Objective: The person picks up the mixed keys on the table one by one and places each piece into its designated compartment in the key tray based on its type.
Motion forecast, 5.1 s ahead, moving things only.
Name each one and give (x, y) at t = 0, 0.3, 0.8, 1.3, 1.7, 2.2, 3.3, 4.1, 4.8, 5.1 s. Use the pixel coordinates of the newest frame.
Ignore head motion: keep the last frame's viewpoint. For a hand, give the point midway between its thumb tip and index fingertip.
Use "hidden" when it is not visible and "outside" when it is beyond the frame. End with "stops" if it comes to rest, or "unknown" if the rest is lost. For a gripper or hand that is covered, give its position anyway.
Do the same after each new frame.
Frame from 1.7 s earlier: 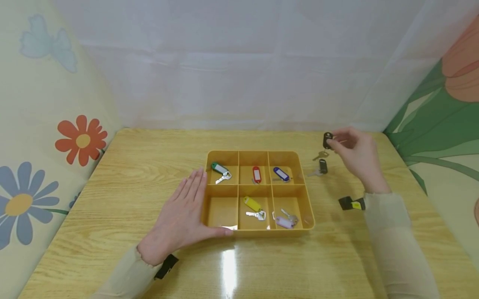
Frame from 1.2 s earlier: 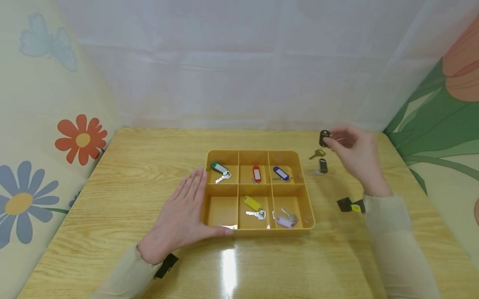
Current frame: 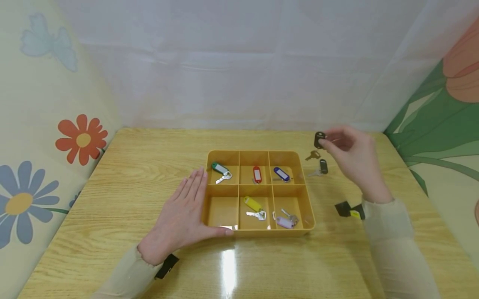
key with black tag: (317, 145) (316, 146) (312, 147) (309, 149) (306, 150) (301, 152) (294, 155) (287, 161) (279, 165) (276, 167)
right hand: (314, 138) (313, 139) (309, 140) (305, 142) (303, 143) (299, 145) (290, 150) (282, 156) (273, 161) (269, 163)

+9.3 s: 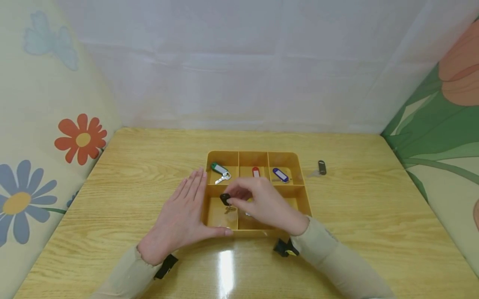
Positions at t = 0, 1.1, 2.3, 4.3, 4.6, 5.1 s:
right hand: (218, 199) (217, 191) (227, 190) (250, 178) (255, 177) (261, 175)

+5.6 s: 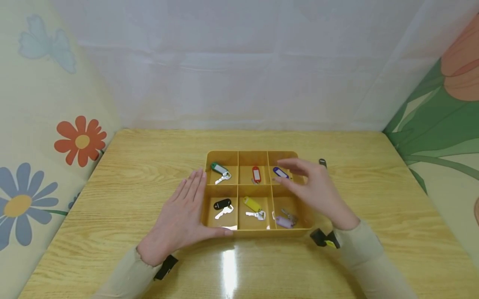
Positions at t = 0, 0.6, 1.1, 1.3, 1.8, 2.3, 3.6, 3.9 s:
right hand: (268, 172) (282, 167) (291, 161) (296, 158) (307, 153) (316, 151) (326, 139) (326, 139)

